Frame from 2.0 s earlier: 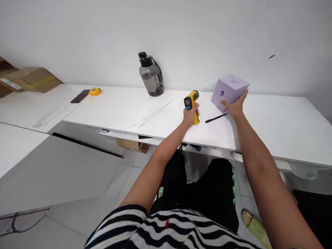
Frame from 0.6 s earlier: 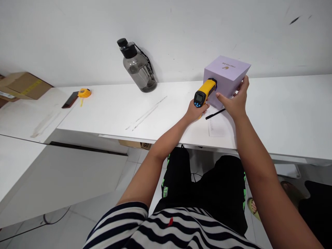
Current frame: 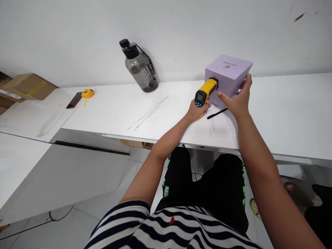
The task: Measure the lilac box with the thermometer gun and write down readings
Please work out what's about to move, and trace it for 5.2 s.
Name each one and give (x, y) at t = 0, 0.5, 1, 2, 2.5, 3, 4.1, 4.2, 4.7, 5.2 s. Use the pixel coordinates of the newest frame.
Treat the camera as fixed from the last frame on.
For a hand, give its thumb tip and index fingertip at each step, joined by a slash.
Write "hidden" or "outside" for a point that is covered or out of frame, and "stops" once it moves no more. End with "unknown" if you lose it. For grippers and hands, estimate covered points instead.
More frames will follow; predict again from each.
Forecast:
yellow and black thermometer gun: (206, 93) (206, 93) (205, 92) (211, 91) (208, 89) (215, 91) (216, 92) (216, 91) (198, 92) (201, 97)
lilac box: hidden hidden (226, 80) (243, 73) (241, 75) stops
black pen: (218, 113) (218, 113) (218, 113) (218, 113) (221, 110) (231, 124) (233, 124) stops
left hand: (214, 104)/(208, 100) (214, 104)/(208, 100) (214, 103)/(209, 99) (215, 104)/(212, 99) (215, 100)/(215, 96) (220, 104)/(216, 102) (220, 103)/(218, 101) (221, 103)/(218, 101) (206, 102)/(197, 94) (214, 102)/(206, 93)

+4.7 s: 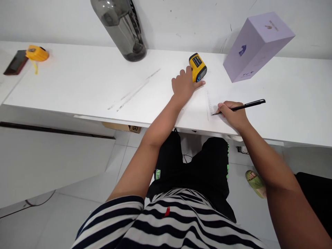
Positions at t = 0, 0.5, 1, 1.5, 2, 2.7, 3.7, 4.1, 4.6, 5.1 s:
yellow and black thermometer gun: (197, 68) (200, 75) (195, 76) (195, 76) (198, 76) (204, 64) (208, 64) (210, 65) stops
lilac box: (256, 47) (256, 47) (256, 47) (256, 47) (256, 47) (253, 51) (241, 47) (238, 48) stops
black pen: (240, 107) (238, 109) (240, 108) (245, 108) (223, 96) (223, 90) stops
left hand: (205, 83)/(195, 72) (215, 83)/(207, 71) (218, 101)/(214, 100) (219, 94)/(214, 94) (203, 89)/(192, 76) (205, 84)/(201, 67) (210, 78)/(207, 72) (210, 82)/(209, 77) (211, 82)/(209, 80) (211, 82)/(208, 81)
right hand: (218, 106)/(217, 114) (217, 106)/(217, 115) (219, 105)/(218, 114) (223, 101)/(221, 112) (227, 99)/(234, 89) (236, 74)/(268, 56) (224, 74)/(250, 54) (221, 78)/(249, 53) stops

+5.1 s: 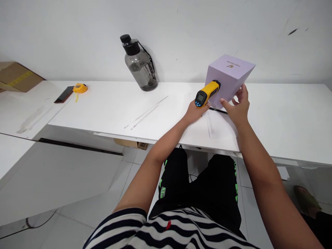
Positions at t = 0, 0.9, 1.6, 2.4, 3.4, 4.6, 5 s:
yellow and black thermometer gun: (207, 93) (207, 93) (207, 94) (194, 97) (192, 97) (186, 102) (186, 102)
lilac box: (229, 79) (229, 79) (229, 79) (239, 83) (239, 88) stops
black pen: (219, 111) (219, 111) (219, 111) (219, 111) (219, 111) (233, 126) (230, 121)
left hand: (210, 104)/(207, 104) (210, 105)/(207, 103) (210, 105)/(207, 104) (196, 107)/(190, 98) (199, 104)/(194, 94) (211, 119)/(214, 111) (211, 116)/(213, 110)
right hand: (218, 101)/(240, 82) (219, 101)/(240, 82) (219, 101)/(240, 82) (231, 94)/(246, 79) (230, 98)/(232, 92) (216, 115)/(210, 122) (208, 119)/(208, 126)

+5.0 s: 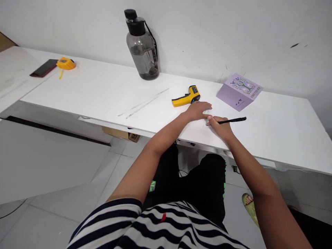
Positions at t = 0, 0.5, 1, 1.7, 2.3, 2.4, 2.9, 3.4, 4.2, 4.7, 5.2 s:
yellow and black thermometer gun: (190, 96) (190, 96) (190, 96) (190, 96) (190, 96) (190, 96) (190, 96) (190, 96) (197, 94) (204, 87) (202, 86)
lilac box: (239, 92) (239, 92) (239, 92) (239, 92) (239, 92) (239, 92) (239, 92) (239, 92) (240, 93) (239, 88) (232, 90)
black pen: (228, 121) (227, 121) (226, 121) (226, 120) (227, 120) (227, 120) (233, 119) (224, 121) (227, 107) stops
left hand: (209, 115)/(212, 110) (210, 114)/(211, 110) (210, 115)/(212, 110) (210, 115)/(212, 110) (210, 115)/(212, 109) (210, 115)/(212, 110) (211, 115)/(212, 110) (210, 101)/(209, 103) (189, 103)/(190, 92) (195, 101)/(195, 88) (201, 100)/(200, 88)
right hand: (207, 117)/(206, 124) (208, 118)/(207, 126) (207, 119)/(207, 126) (207, 118)/(207, 126) (207, 117)/(209, 126) (208, 117)/(209, 125) (212, 112)/(211, 122) (224, 112)/(226, 104) (240, 100)/(256, 91) (228, 96)/(238, 80) unknown

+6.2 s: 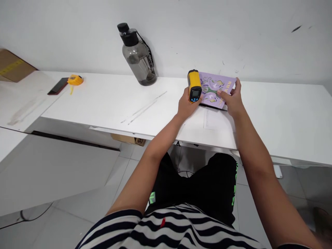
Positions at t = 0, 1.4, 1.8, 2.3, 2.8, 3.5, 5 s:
yellow and black thermometer gun: (195, 86) (206, 92) (206, 92) (205, 92) (205, 91) (187, 83) (189, 93)
lilac box: (217, 90) (230, 80) (230, 80) (231, 80) (231, 80) (242, 81) (238, 80)
black pen: (213, 107) (213, 107) (213, 107) (213, 107) (213, 107) (213, 107) (232, 84)
left hand: (203, 96)/(196, 89) (211, 103)/(209, 99) (210, 103)/(209, 100) (210, 103)/(208, 101) (210, 102)/(205, 101) (192, 95)/(188, 85) (194, 100)/(187, 96)
right hand: (217, 91)/(235, 75) (229, 94)/(263, 68) (228, 95)/(262, 69) unknown

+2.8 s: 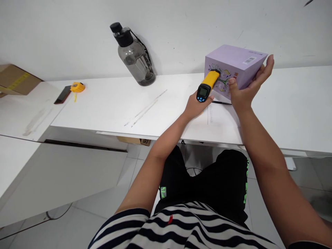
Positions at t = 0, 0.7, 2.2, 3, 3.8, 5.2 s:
yellow and black thermometer gun: (207, 86) (187, 78) (190, 89) (186, 94) stops
lilac box: (235, 70) (247, 70) (243, 70) stops
black pen: (221, 102) (221, 102) (240, 74) hidden (238, 113) (235, 112)
left hand: (214, 97)/(208, 96) (193, 91)/(188, 80) (195, 95)/(189, 92) (214, 113)/(211, 96) (214, 111)/(216, 105) (215, 111)/(217, 105)
right hand: (227, 83)/(268, 55) (238, 79)/(275, 66) (244, 81)/(235, 81) unknown

